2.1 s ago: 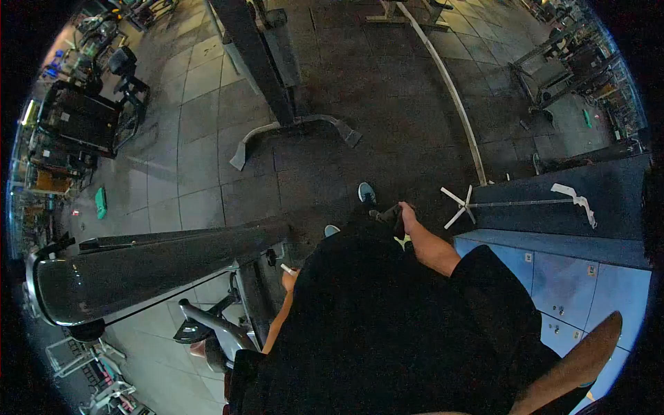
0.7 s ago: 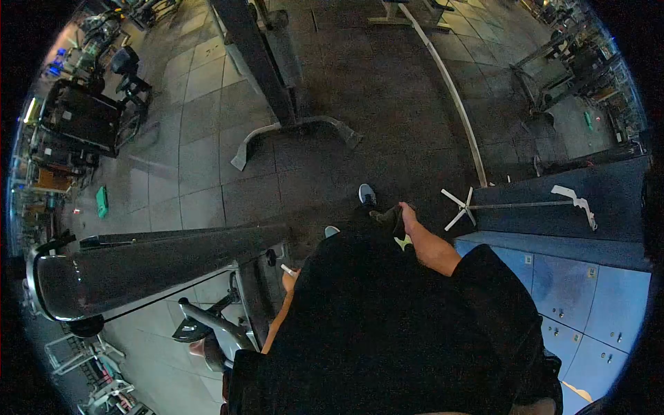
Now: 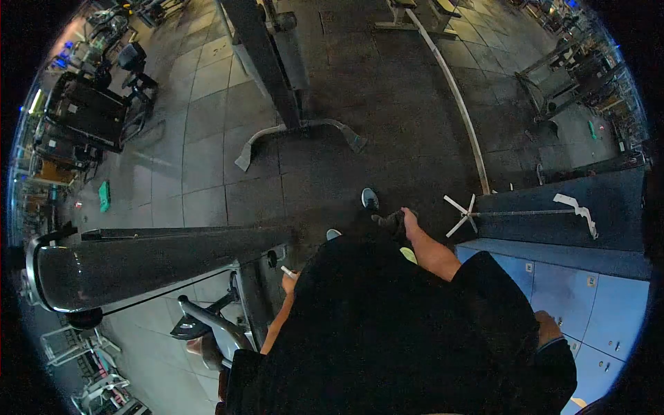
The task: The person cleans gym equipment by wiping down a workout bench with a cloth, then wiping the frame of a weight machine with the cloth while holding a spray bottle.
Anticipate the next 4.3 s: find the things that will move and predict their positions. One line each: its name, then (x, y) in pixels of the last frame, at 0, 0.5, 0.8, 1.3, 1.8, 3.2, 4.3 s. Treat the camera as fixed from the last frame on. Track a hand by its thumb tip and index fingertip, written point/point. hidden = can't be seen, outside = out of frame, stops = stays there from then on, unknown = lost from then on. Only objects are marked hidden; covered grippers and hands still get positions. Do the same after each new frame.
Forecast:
clear spray bottle with white trigger: (290, 274) (289, 272) (292, 273) (289, 271) (289, 272) (296, 224) (392, 15)
dark gray-brown cloth: (390, 223) (390, 222) (391, 223) (390, 224) (390, 224) (428, 174) (421, 9)
left hand: (300, 272)/(293, 273) (300, 271)/(292, 271) (303, 272)/(294, 272) (301, 270)/(292, 270) (300, 269)/(291, 271) (301, 208)/(294, 206) (394, 8)/(394, 6)
right hand: (401, 205)/(399, 210) (403, 207)/(398, 214) (402, 206)/(398, 211) (401, 207)/(394, 213) (402, 208)/(397, 214) (451, 168)/(439, 166) (431, 4)/(426, 4)

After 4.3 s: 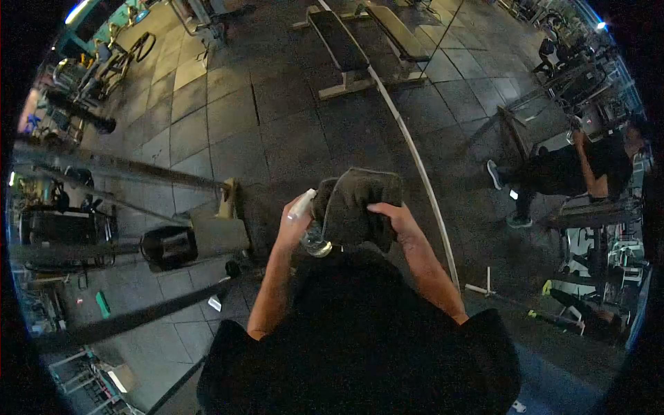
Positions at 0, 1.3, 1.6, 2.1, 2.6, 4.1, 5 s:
clear spray bottle with white trigger: (309, 228) (315, 75) (330, 78) (337, 77) (323, 82) (331, 113) (316, 112)
dark gray-brown cloth: (359, 209) (311, 68) (331, 70) (340, 73) (330, 76) (330, 108) (310, 110)
black padded flat workout bench: (338, 39) (338, 39) (338, 39) (341, 50) (337, 49) (324, 51) (280, 66)
left hand: (312, 207)/(314, 190) (317, 67)/(310, 70) (332, 66)/(322, 72) (336, 69)/(338, 70) (327, 73)/(331, 74) (323, 108)/(320, 115) (307, 111)/(306, 117)
right hand: (375, 212)/(367, 201) (359, 52)/(364, 59) (362, 45)/(370, 54) (350, 39)/(359, 50) (346, 41)/(355, 52) (342, 58)/(354, 71) (295, 65)/(302, 71)

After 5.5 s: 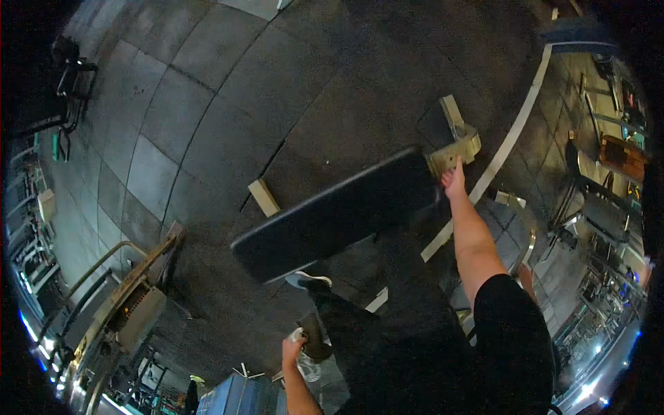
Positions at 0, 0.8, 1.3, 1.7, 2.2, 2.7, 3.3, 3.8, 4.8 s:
clear spray bottle with white trigger: (305, 358) (362, 351) (360, 334) (334, 299) (342, 359) (331, 329) (334, 229) (315, 256) (309, 268)
dark gray-brown cloth: (315, 337) (361, 322) (358, 303) (333, 265) (353, 302) (451, 246) (437, 150) (402, 112) (284, 189)
black padded flat workout bench: (340, 215) (337, 207) (319, 167) (302, 173) stops
left hand: (305, 341)/(301, 337) (359, 332)/(355, 328) (354, 315)/(346, 307) (334, 290)/(311, 271) (351, 352)/(336, 323) (327, 305)/(320, 299) (315, 208)/(313, 208) (296, 247)/(295, 244) (297, 257)/(273, 254)
right hand: (459, 156)/(450, 167) (433, 123)/(438, 133) (385, 60)/(389, 66) (382, 127)/(381, 125) (374, 273)/(354, 269) (482, 243)/(470, 238) (466, 147)/(454, 136) (402, 112)/(397, 96) (272, 208)/(254, 191)

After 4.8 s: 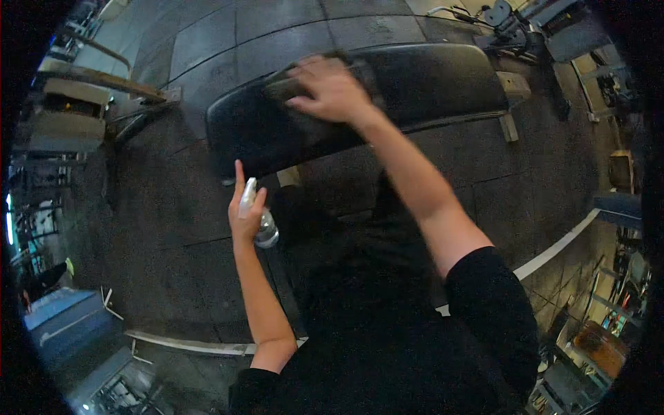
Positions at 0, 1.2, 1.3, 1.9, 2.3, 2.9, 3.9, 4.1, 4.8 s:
clear spray bottle with white trigger: (261, 221) (268, 221) (268, 221) (257, 269) (258, 277) (252, 263) (258, 255) (263, 255) (258, 238)
dark gray-brown cloth: (327, 95) (471, 99) (497, 99) (232, 158) (406, 106) (241, 135) (300, 118) (306, 134) (329, 92)
left hand: (262, 193)/(238, 163) (269, 191)/(236, 162) (268, 190)/(236, 160) (241, 250)/(210, 239) (241, 257)/(220, 247) (239, 244)/(220, 229) (245, 232)/(227, 218) (247, 232)/(230, 215) (247, 209)/(246, 208)
right hand: (295, 102)/(296, 70) (456, 93)/(462, 71) (477, 89)/(488, 73) (227, 191)/(205, 175) (400, 137)/(395, 97) (214, 165)/(209, 127) (266, 159)/(264, 116) (283, 178)/(275, 132) (302, 110)/(305, 67)

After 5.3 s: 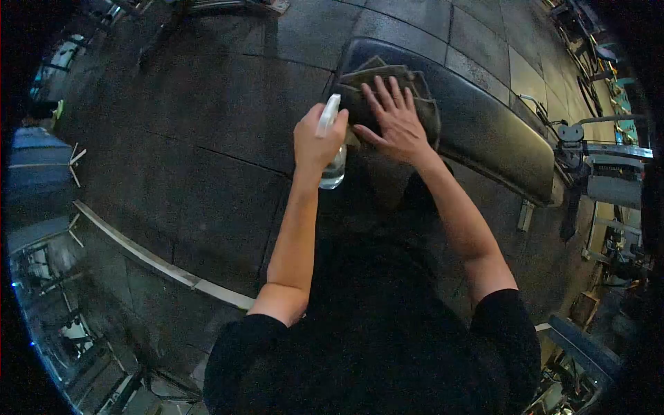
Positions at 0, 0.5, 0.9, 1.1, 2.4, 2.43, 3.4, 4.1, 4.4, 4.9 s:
clear spray bottle with white trigger: (331, 154) (304, 209) (310, 199) (318, 205) (358, 217) (356, 217) (403, 216) (497, 220) (502, 215) (424, 172)
dark gray-brown cloth: (390, 106) (375, 82) (386, 64) (396, 87) (445, 118) (447, 129) (499, 147) (521, 238) (536, 228) (528, 150)
left hand: (344, 112)/(334, 118) (309, 174)/(305, 178) (318, 167)/(312, 170) (327, 169)/(323, 172) (378, 190)/(371, 192) (378, 190)/(371, 192) (431, 197)/(422, 193) (523, 201)/(514, 198) (523, 200)/(516, 196) (436, 140)/(431, 141)
right hand: (356, 128)/(369, 82) (341, 88)/(358, 55) (357, 49)/(378, 27) (365, 86)/(385, 57) (420, 107)/(446, 87) (424, 119)/(450, 97) (492, 132)/(510, 125) (530, 253)/(530, 239) (541, 234)/(544, 226) (525, 127)/(535, 126)

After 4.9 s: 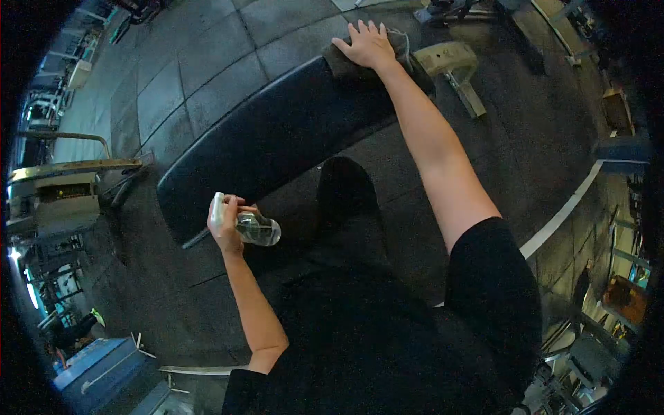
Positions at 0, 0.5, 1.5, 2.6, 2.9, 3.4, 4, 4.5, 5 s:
clear spray bottle with white trigger: (250, 225) (248, 228) (247, 229) (215, 250) (211, 254) (209, 256) (212, 257) (215, 257) (214, 312)
dark gray-brown cloth: (371, 56) (378, 55) (391, 59) (397, 59) (266, 98) (232, 136) (230, 153) (370, 94) (202, 217)
left hand: (233, 198)/(235, 199) (233, 204)/(239, 202) (232, 202)/(238, 201) (195, 229)/(201, 225) (192, 235)/(200, 227) (192, 236)/(199, 228) (194, 236)/(199, 229) (195, 236)/(201, 231) (200, 299)/(202, 294)
right hand: (337, 47)/(353, 28) (363, 43)/(377, 24) (372, 47)/(388, 30) (377, 56)/(392, 32) (235, 103)/(259, 92) (208, 141)/(220, 121) (213, 167)/(208, 131) (352, 96)/(359, 66) (205, 237)/(184, 210)

